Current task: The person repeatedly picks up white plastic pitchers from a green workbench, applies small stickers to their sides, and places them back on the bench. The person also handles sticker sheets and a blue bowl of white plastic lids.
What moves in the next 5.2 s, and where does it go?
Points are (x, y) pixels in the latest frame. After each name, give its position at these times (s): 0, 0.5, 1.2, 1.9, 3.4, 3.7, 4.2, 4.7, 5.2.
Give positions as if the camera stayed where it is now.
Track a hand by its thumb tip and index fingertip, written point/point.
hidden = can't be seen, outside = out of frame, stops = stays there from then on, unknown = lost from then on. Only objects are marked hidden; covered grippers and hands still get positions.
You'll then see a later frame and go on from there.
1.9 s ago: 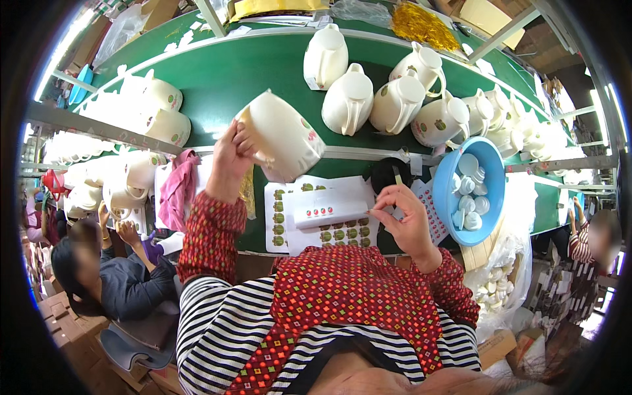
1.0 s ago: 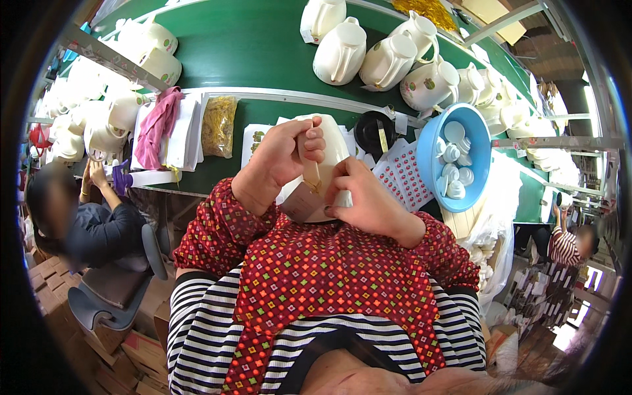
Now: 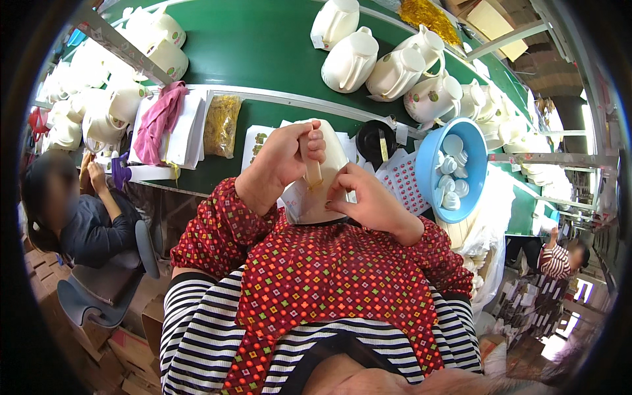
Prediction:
white plastic pitcher: (318, 173) (316, 170) (326, 165) (292, 126) (300, 126) (304, 126) (301, 123) (297, 115) (298, 118)
white plastic lid: hidden hidden hidden (441, 197) (331, 120) (341, 122) (333, 116) (326, 103) (327, 95)
left hand: (310, 123)/(318, 122) (310, 123)/(314, 122) (315, 126)/(322, 129) (280, 144)/(279, 164) (332, 149)/(318, 113) (336, 149)/(321, 112) (333, 148)/(317, 111) (322, 139)/(307, 103) (328, 142)/(308, 106)
right hand: (331, 209)/(334, 201) (324, 208)/(325, 196) (318, 210)/(342, 148) (437, 205)/(437, 184) (351, 147)/(328, 115) (348, 142)/(350, 99) (347, 144)/(333, 105) (329, 138)/(318, 100) (319, 114)/(322, 90)

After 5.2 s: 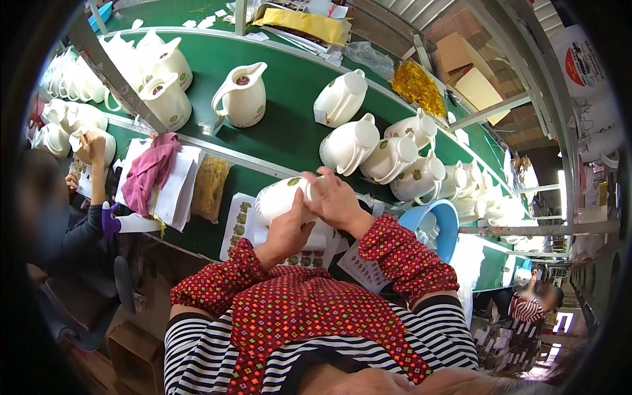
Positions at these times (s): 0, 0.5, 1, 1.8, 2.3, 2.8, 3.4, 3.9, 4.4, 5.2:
white plastic pitcher: (286, 200) (288, 184) (303, 86) stops
white plastic pitcher: (243, 96) (243, 96) (243, 96) (243, 96) (243, 96) (243, 96) (243, 96) (260, 121) (296, 254) (291, 258)
white plastic lid: (318, 195) (304, 168) (308, 71) (313, 70) stops
curled sheet of red stickers: (308, 240) (308, 240) (308, 240) (285, 236) (291, 245) (300, 241) (291, 238) stops
small red sticker: hidden hidden hidden (290, 242) (295, 247) (309, 245) (336, 248) (343, 242) (307, 285) (311, 289)
left hand: (310, 223)/(296, 188) (295, 186)/(280, 163) (295, 95)/(284, 81) (275, 247)/(275, 238) (287, 250)/(279, 254) (295, 244)/(290, 244) (233, 119)/(216, 99) (246, 98)/(247, 112) (289, 210)/(300, 213) (286, 215)/(286, 219)
right hand: (305, 200)/(312, 176) (305, 172)/(316, 156) (329, 229)/(332, 223) (290, 248)/(290, 237) (303, 251)/(300, 244) (313, 249)/(315, 246) (340, 249)/(344, 246) (347, 245)/(350, 242) (312, 282)/(307, 258) (312, 293)/(304, 270)

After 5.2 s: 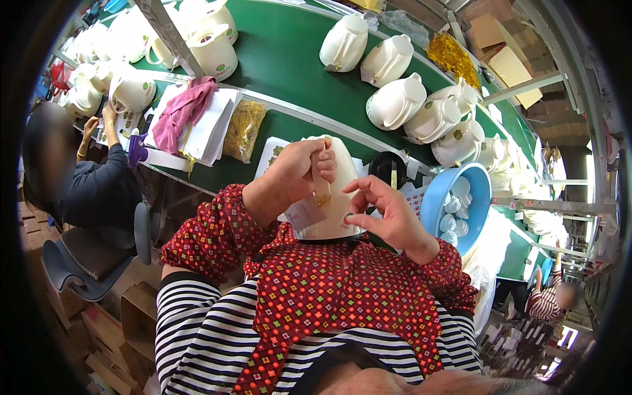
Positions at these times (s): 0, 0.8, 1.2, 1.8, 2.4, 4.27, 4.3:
white plastic pitcher: (327, 190) (324, 187) (325, 186) (343, 184) (335, 142) (341, 151) (341, 150)
white plastic lid: hidden hidden hidden hidden (446, 203) (373, 151) (371, 150)
small red sticker: (348, 219) (328, 223) (327, 220) hidden hidden hidden hidden
left hand: (326, 142)/(326, 145) (326, 142)/(326, 143) (327, 139)/(326, 143) (342, 138)/(344, 142) (332, 158)/(329, 167) (357, 175)/(349, 134) (357, 174)/(349, 134)
right hand: (349, 225)/(342, 197) (332, 223)/(324, 197) (327, 223)/(330, 187) (331, 230)/(366, 168) (438, 207)/(440, 187) (377, 168)/(377, 130) (376, 169)/(373, 131)

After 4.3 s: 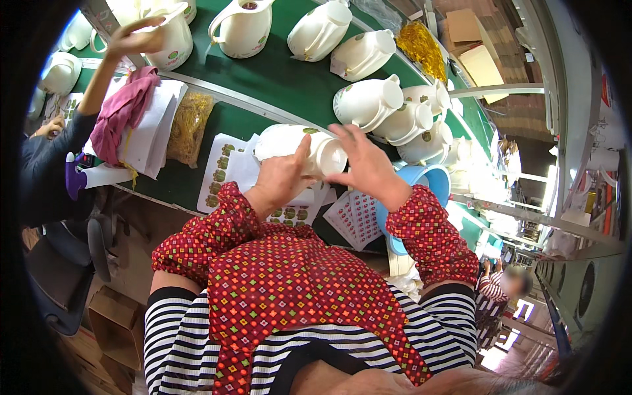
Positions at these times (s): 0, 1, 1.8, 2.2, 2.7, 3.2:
white plastic pitcher: (296, 151) (293, 147) (326, 76) stops
white plastic lid: (332, 157) (327, 141) (341, 63) (347, 65) stops
curled sheet of red stickers: (308, 197) (308, 197) (283, 185) (269, 186) stops
left hand: (314, 180)/(307, 135) (315, 169)/(297, 133) (315, 96)/(304, 63) (255, 201)/(253, 183) (256, 196)/(250, 196) (259, 189)/(255, 192)
right hand: (335, 175)/(335, 134) (309, 147)/(323, 124) (299, 200)/(303, 186) (266, 200)/(267, 186) (269, 196)/(267, 186) (275, 190)/(272, 183)

